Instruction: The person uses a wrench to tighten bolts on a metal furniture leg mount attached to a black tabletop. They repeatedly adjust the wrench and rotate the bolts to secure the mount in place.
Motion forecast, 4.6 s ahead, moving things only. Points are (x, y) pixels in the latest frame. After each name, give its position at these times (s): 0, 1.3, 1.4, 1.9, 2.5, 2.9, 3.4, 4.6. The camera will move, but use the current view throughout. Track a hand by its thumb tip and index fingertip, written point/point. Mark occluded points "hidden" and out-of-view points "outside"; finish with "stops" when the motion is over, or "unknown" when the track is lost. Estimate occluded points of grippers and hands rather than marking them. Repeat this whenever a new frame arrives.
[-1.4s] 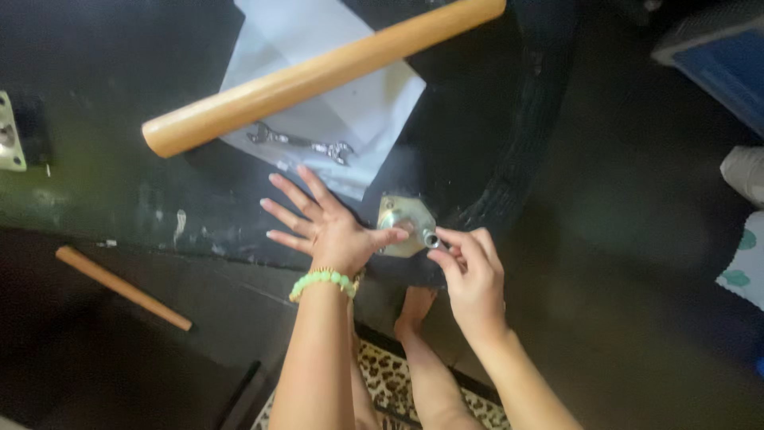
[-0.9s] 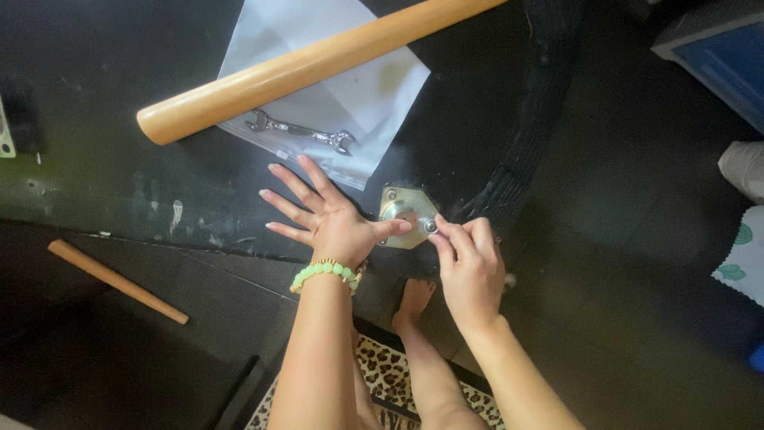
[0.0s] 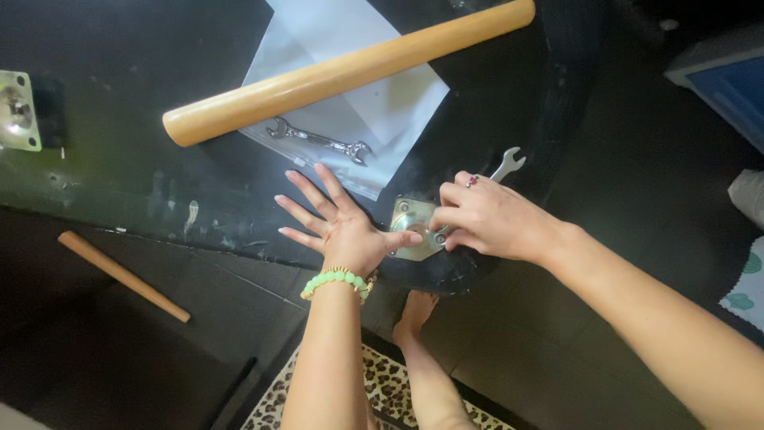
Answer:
long silver combination wrench: (483, 191) (441, 130) stops
short double open-ended wrench: (319, 140) (319, 140) (319, 140) (319, 140) (319, 140) (319, 140) (309, 151) (455, 268)
left hand: (423, 240)/(310, 167) (424, 246)/(312, 174) (424, 251)/(312, 178) (427, 245)/(311, 175) (417, 245)/(311, 170) (417, 242)/(314, 166) (404, 213)/(331, 173) (407, 232)/(292, 155)
right hand: (450, 247)/(442, 228) (459, 251)/(480, 230) (471, 231)/(493, 220) (471, 205)/(495, 189) (468, 204)/(495, 191) (468, 201)/(488, 192) (303, 158)/(310, 141) (443, 269)/(440, 248)

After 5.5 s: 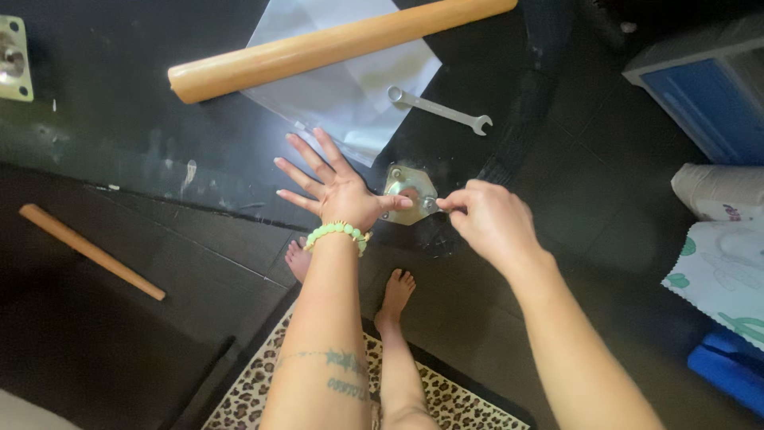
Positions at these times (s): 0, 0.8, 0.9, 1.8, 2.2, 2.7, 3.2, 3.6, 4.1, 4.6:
short double open-ended wrench: (463, 207) (437, 187) (432, 186) (470, 220) (456, 208) (460, 206) (463, 205) (459, 199) (467, 215) (450, 227)
right hand: (453, 214)/(444, 206) (448, 190)/(436, 195) (441, 188)/(433, 191) (459, 223)/(454, 214) (447, 217)/(442, 208) (449, 215)/(444, 208) (450, 213)/(445, 207) (450, 205)/(444, 203) (460, 220)/(463, 210) (446, 227)/(440, 203)

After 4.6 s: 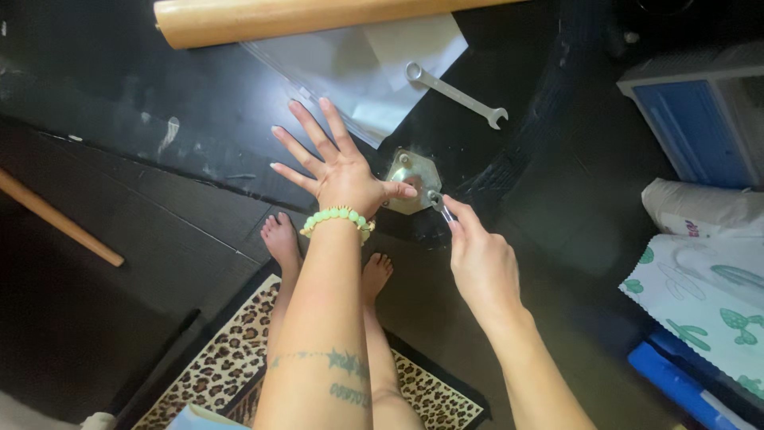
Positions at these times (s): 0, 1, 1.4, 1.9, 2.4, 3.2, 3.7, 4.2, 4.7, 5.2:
short double open-ended wrench: (455, 225) (448, 212) (457, 209) (448, 211) (468, 160) (448, 213) (448, 212) (447, 209) (458, 185) (464, 153)
right hand: (453, 224)/(448, 199) (446, 222)/(436, 196) (451, 217)/(439, 189) (450, 218)/(433, 195) (473, 176)/(453, 158) (443, 214)/(441, 193) (443, 210)/(439, 192) (443, 209)/(435, 191) (457, 191)/(440, 178) (443, 179)/(466, 175)

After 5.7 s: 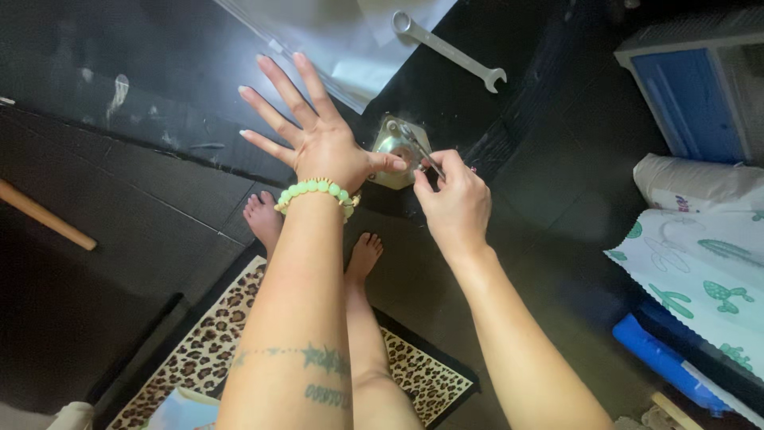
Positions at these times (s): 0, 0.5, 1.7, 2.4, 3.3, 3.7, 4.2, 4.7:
short double open-ended wrench: (430, 161) (428, 170) (436, 175) (431, 170) (437, 176) (433, 176) stops

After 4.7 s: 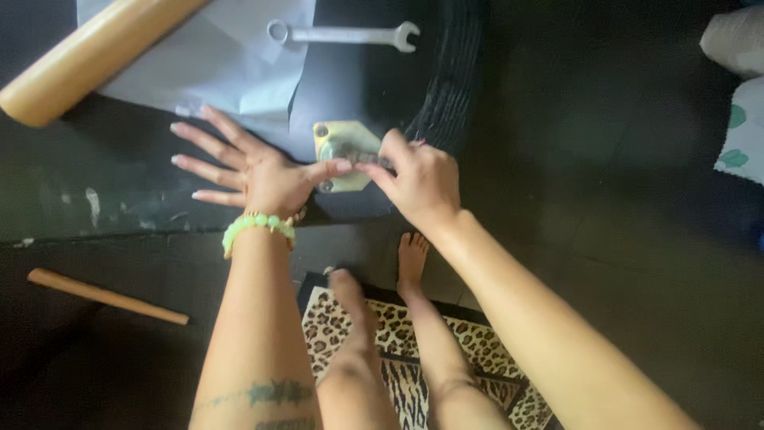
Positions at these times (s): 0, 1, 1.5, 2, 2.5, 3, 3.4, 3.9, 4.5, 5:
short double open-ended wrench: (376, 160) (411, 173) (415, 154) (421, 153) (413, 140) (409, 138) (400, 131) (410, 145) (401, 194) (427, 175)
right hand: (366, 165)/(387, 156) (416, 174)/(405, 166) (416, 155)/(410, 149) (418, 152)/(408, 150) (407, 141)/(403, 144) (409, 134)/(404, 137) (405, 123)/(392, 134) (411, 138)/(401, 145) (406, 205)/(399, 184) (428, 182)/(417, 166)

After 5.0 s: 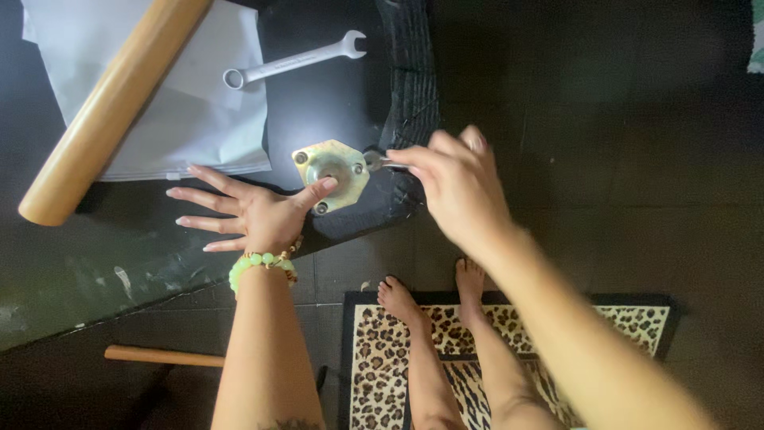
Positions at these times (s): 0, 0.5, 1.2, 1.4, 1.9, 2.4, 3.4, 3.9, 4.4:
short double open-ended wrench: (409, 164) (363, 136) (387, 162) (371, 162) (355, 165) (351, 168) (347, 165) (360, 172) (296, 114)
left hand: (335, 184)/(188, 171) (340, 181)/(190, 172) (336, 178)/(186, 174) (336, 176)/(182, 171) (326, 172)/(180, 168) (326, 171)/(187, 167) (321, 173)/(186, 164) (320, 174)/(183, 169) (329, 185)/(200, 180)
right hand: (413, 171)/(396, 157) (358, 134)/(354, 142) (415, 160)/(386, 153) (390, 166)/(369, 157) (376, 177)/(347, 161) (366, 175)/(342, 165) (370, 175)/(344, 164) (362, 175)/(360, 165) (296, 94)/(294, 84)

